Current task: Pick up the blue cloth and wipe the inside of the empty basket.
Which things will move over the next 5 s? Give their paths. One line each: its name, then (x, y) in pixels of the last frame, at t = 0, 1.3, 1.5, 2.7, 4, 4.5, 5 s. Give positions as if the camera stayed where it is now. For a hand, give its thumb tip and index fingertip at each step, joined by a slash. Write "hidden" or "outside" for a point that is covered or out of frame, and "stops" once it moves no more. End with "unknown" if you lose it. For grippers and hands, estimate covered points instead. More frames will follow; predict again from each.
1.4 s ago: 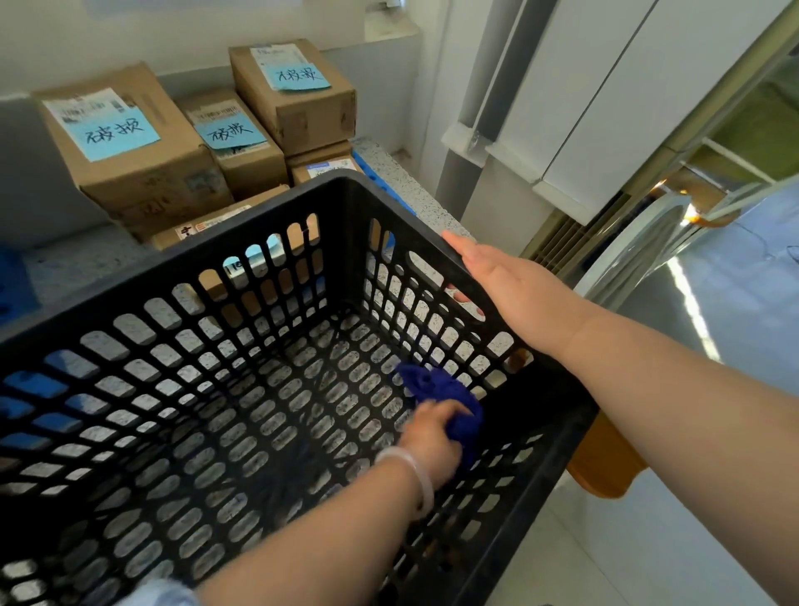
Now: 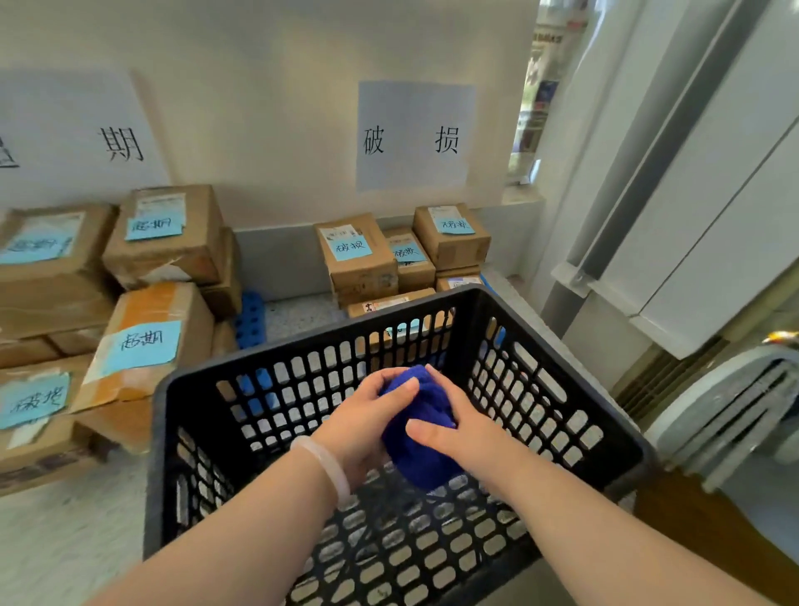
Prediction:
blue cloth: (422, 431) outside outside outside outside (415, 564) (400, 601)
black plastic basket: (387, 450) (387, 434) (372, 445) (371, 448) (365, 459) (397, 449) (382, 470)
left hand: (419, 382)/(418, 375) outside/(126, 578) outside/(129, 575) (160, 605)/(124, 579) (162, 599)/(125, 579) (168, 592)/(123, 580) (168, 590)/(122, 577)
right hand: (399, 429)/(419, 364) outside/(274, 604) outside outside outside (403, 594)/(381, 594) (397, 601)/outside

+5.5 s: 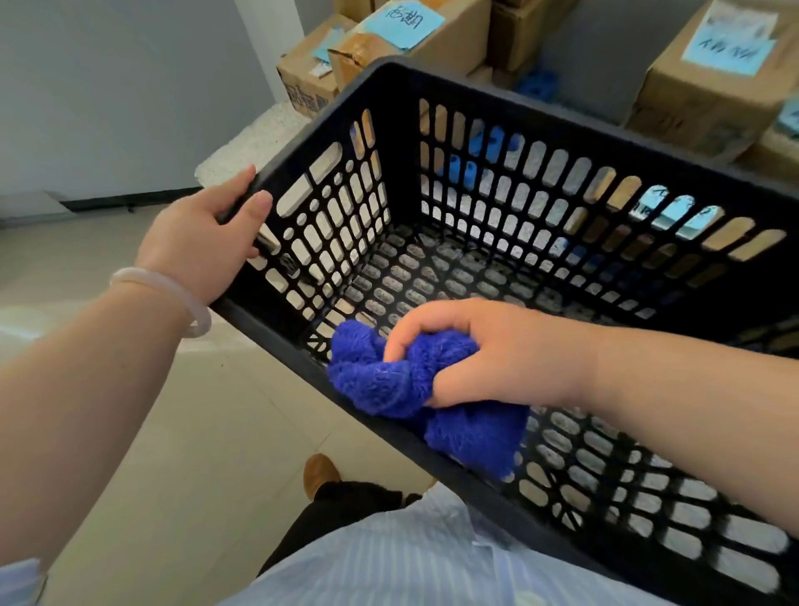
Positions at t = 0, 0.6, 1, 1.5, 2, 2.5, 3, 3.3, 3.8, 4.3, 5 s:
blue cloth: (424, 394) (417, 404) (508, 444) (528, 485) (703, 565) (569, 476) (449, 263) (406, 230) (325, 331) (436, 243) (396, 340)
black plastic basket: (512, 312) (481, 300) (509, 321) (501, 320) (505, 324) (509, 329) (464, 244) (430, 184) (417, 209) (418, 219) (460, 260)
left hand: (262, 193)/(255, 161) (265, 189)/(258, 157) (272, 191)/(268, 156) (263, 183)/(256, 157) (265, 187)/(257, 158) (275, 191)/(265, 150) (334, 163)/(333, 86) (315, 149)/(333, 86) (319, 156)/(328, 88) (322, 158)/(338, 95) (327, 165)/(339, 94)
right hand: (422, 394)/(391, 376) (411, 404)/(385, 381) (515, 475)/(474, 433) (509, 495)/(476, 449) (672, 578)/(606, 533) (547, 468)/(515, 427) (434, 260)/(459, 225) (395, 246)/(408, 211) (325, 354)/(310, 340) (444, 256)/(436, 234) (421, 347)/(396, 328)

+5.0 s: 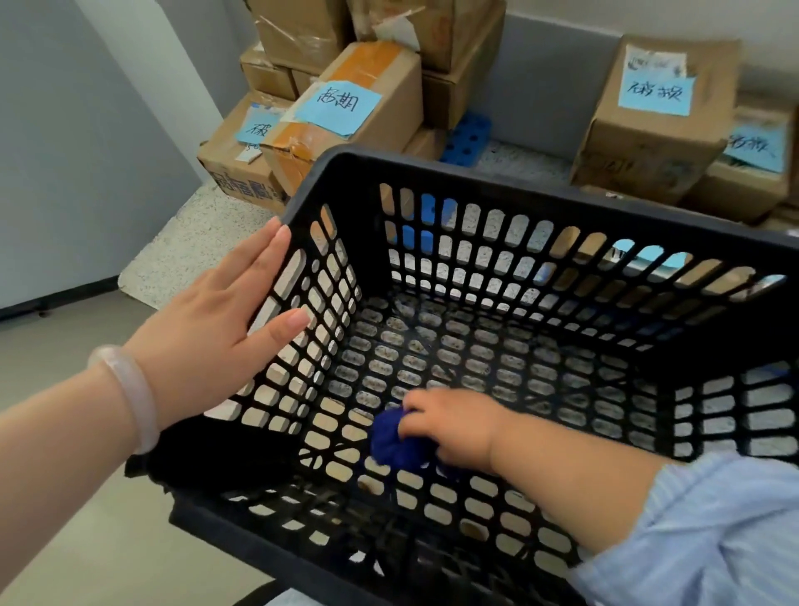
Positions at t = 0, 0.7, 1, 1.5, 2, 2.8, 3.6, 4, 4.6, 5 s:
blue cloth: (399, 440) (448, 514) (481, 437) (544, 398) (606, 550) hidden (546, 278) (546, 199) (463, 272) (426, 250)
black plastic basket: (487, 394) (511, 414) (509, 414) (512, 415) (506, 421) (507, 438) (525, 426) stops
left hand: (301, 312)/(294, 216) (313, 309)/(296, 216) (310, 310)/(304, 227) (300, 314)/(292, 227) (291, 305)/(284, 223) (308, 312)/(297, 223) (502, 207)/(511, 188) (379, 77)/(468, 36) (380, 204)/(421, 207) (416, 120)/(476, 105)
right hand: (430, 441)/(396, 425) (481, 538)/(444, 519) (500, 433)/(472, 412) (567, 428)/(551, 398) (639, 556)/(601, 525) unknown

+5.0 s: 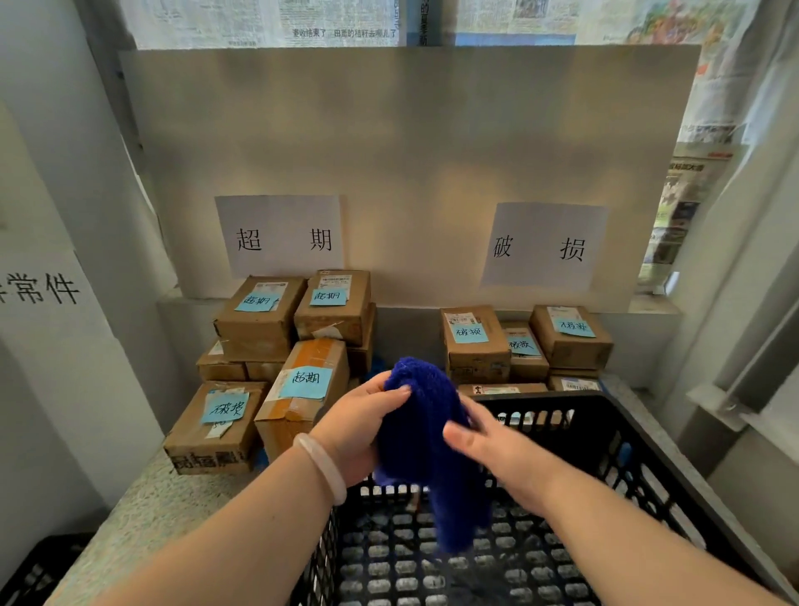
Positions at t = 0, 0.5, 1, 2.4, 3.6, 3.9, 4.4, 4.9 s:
blue cloth: (427, 444) (405, 451) (341, 403) (615, 400) (655, 466) (636, 444) outside outside
black plastic basket: (512, 519) (512, 519) (476, 476) (504, 533) (512, 554) (511, 538) (504, 563) (489, 587)
left hand: (408, 393)/(427, 382) (362, 428)/(355, 410) (344, 437)/(315, 407) (342, 457)/(314, 419) (329, 475)/(334, 420) (329, 466)/(339, 413) (322, 481)/(329, 417) (324, 472)/(331, 420)
right hand: (427, 425)/(437, 392) (413, 427)/(414, 414) (340, 408)/(350, 371) (665, 386)/(642, 356) (667, 490)/(644, 441) (649, 467)/(624, 419) outside/(768, 591) outside

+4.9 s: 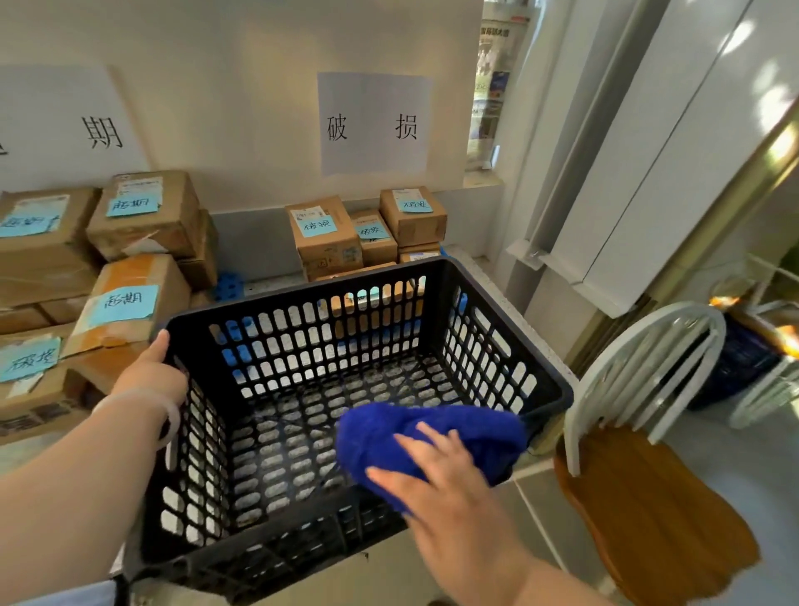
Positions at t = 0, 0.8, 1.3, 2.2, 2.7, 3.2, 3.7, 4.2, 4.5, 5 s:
blue cloth: (427, 447) (296, 468) (391, 434) (230, 517) (200, 492) (241, 467) (228, 389) (217, 428) (217, 476) (216, 424)
black plastic basket: (343, 425) (346, 444) (346, 448) (345, 441) (345, 441) (350, 419) (354, 401) (358, 405) (366, 410) (365, 396)
left hand: (163, 385)/(162, 335) (100, 464)/(160, 443) (109, 456)/(141, 437) (170, 536)/(159, 507) (82, 501)/(49, 446) (183, 470)/(150, 402) (179, 366)/(160, 318) (167, 429)/(163, 370) (165, 508)/(150, 427) (167, 413)/(172, 359)
right hand: (405, 518)/(368, 472) outside/(192, 538) (429, 506)/(411, 451) (206, 585)/(161, 533) (169, 564)/(169, 496) (224, 584)/(245, 495) (272, 517)/(279, 506) (237, 551)/(248, 494) (218, 587)/(250, 527) (232, 528)/(283, 502)

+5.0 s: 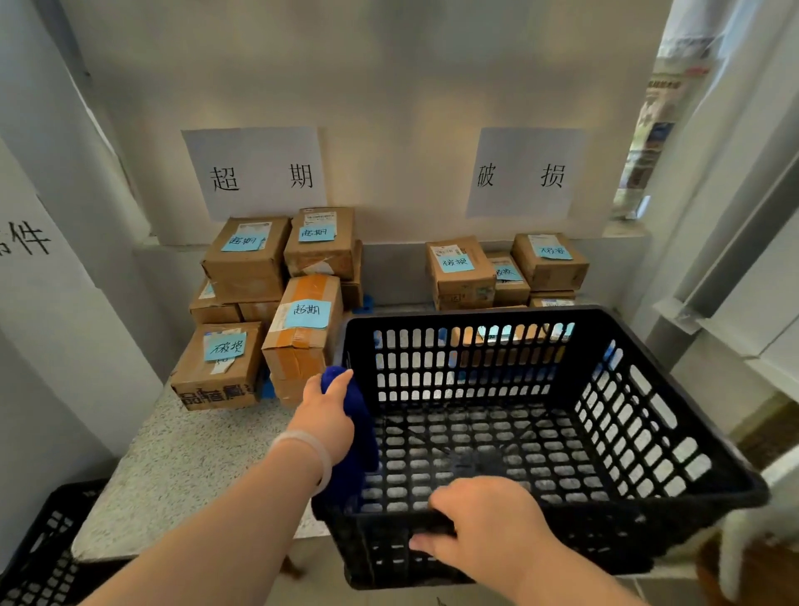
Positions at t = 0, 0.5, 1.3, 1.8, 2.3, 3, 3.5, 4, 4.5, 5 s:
blue cloth: (353, 431) (364, 368) (688, 393) (669, 399) (665, 413) (665, 413) (665, 413) (665, 413) hidden hidden
black plastic basket: (506, 437) (503, 412) (503, 412) (503, 412) (513, 431) (501, 447) (509, 530) outside outside outside
left hand: (340, 413)/(346, 366) (365, 341)/(344, 302) (774, 370)/(716, 324) (764, 340)/(716, 301) (579, 321)/(536, 307) (360, 387)/(333, 370) (327, 489)/(329, 465) outside unknown
right hand: (405, 534)/(445, 523) (435, 446)/(441, 395) outside/(796, 349) (768, 336)/(763, 327) (653, 387)/(645, 355) (659, 398)/(665, 363) (713, 505)/(704, 449) outside/(591, 522) outside outside

